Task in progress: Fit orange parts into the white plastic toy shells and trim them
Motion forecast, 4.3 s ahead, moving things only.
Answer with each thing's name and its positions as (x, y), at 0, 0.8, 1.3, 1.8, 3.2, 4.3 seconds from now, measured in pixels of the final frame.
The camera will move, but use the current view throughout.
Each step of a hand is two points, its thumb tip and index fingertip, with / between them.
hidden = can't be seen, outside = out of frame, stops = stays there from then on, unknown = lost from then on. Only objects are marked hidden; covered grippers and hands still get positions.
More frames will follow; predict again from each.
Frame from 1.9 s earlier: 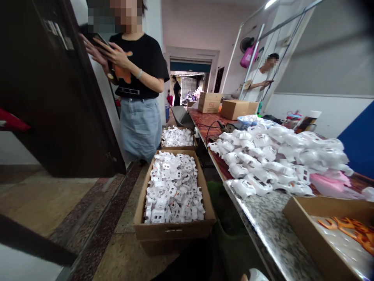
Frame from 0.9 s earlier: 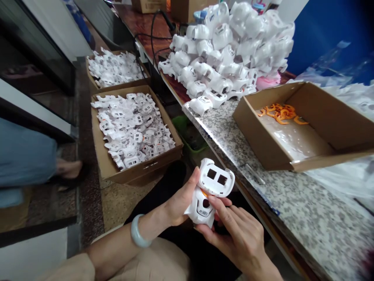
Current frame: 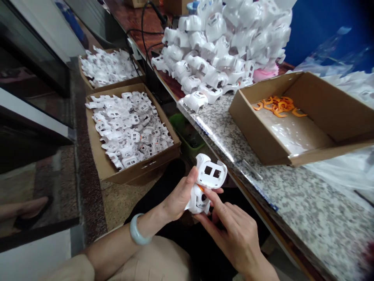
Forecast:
white plastic toy shell: (205, 184) (208, 188) (209, 190) stops
orange curved plastic part: (202, 188) (207, 192) (208, 194) stops
left hand: (195, 168)/(217, 179) (197, 167)/(221, 187) (199, 170)/(222, 194) (201, 170)/(223, 190) (196, 172)/(226, 191) (199, 173)/(227, 191)
right hand: (201, 213)/(207, 190) (205, 215)/(210, 196) (220, 205)/(217, 195) (217, 206)/(214, 197) (216, 199)/(226, 182) (215, 199)/(231, 177)

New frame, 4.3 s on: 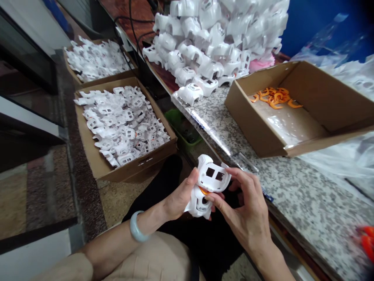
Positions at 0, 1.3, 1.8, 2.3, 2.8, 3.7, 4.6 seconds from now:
orange curved plastic part: (205, 191) (211, 194) (205, 196) (204, 200) (204, 202) hidden (201, 198)
orange-handled scissors: (368, 242) outside (357, 262) (295, 262) (224, 238) (213, 223) (228, 219)
left hand: (195, 168)/(223, 184) (202, 168)/(225, 179) (192, 168)/(222, 187) (196, 179)/(221, 184) (197, 184)/(222, 200) unknown
right hand: (211, 193)/(227, 170) outside unknown

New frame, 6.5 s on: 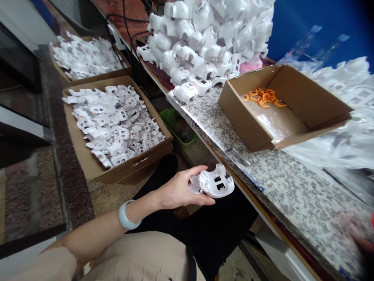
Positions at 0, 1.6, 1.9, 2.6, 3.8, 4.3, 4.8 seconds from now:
white plastic toy shell: (213, 183) (202, 185) (204, 186) (201, 188) (199, 185) (193, 182) (197, 185)
orange-handled scissors: hidden (285, 237) (256, 235) (268, 224) (288, 217) (316, 223) (353, 231)
left hand: (215, 205)/(208, 169) (189, 170)/(214, 200) (193, 170)/(218, 200) (194, 173)/(213, 204) (198, 175)/(212, 191) (190, 175)/(206, 190) (189, 173)/(211, 192)

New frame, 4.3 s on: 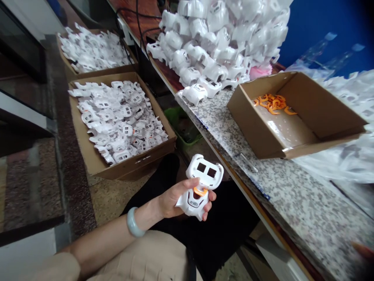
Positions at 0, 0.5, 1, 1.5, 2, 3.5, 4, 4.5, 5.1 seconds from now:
white plastic toy shell: (200, 186) (204, 188) (205, 186) (207, 189) (204, 186) (203, 174) (199, 173) stops
orange curved plastic part: (200, 192) (204, 195) (203, 194) (204, 194) (240, 187) hidden hidden hidden hidden
orange curved plastic part: hidden hidden hidden hidden hidden hidden hidden (257, 139) (194, 174)
orange-handled scissors: (322, 235) (362, 246) (362, 246) (362, 246) (362, 246) (362, 246) hidden hidden hidden
left hand: (198, 178)/(212, 194) (197, 177)/(218, 196) (195, 175)/(218, 192) (197, 178)/(220, 197) (193, 170)/(218, 195) (194, 159)/(217, 173) unknown

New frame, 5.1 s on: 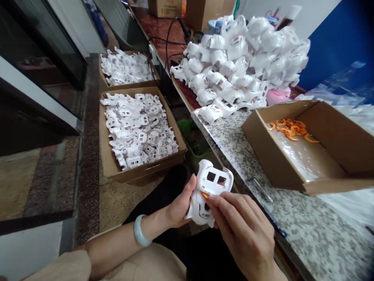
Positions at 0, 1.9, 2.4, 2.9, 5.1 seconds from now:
white plastic toy shell: (209, 193) hidden hidden (207, 195) (229, 209)
orange curved plastic part: (206, 195) hidden hidden hidden (228, 214)

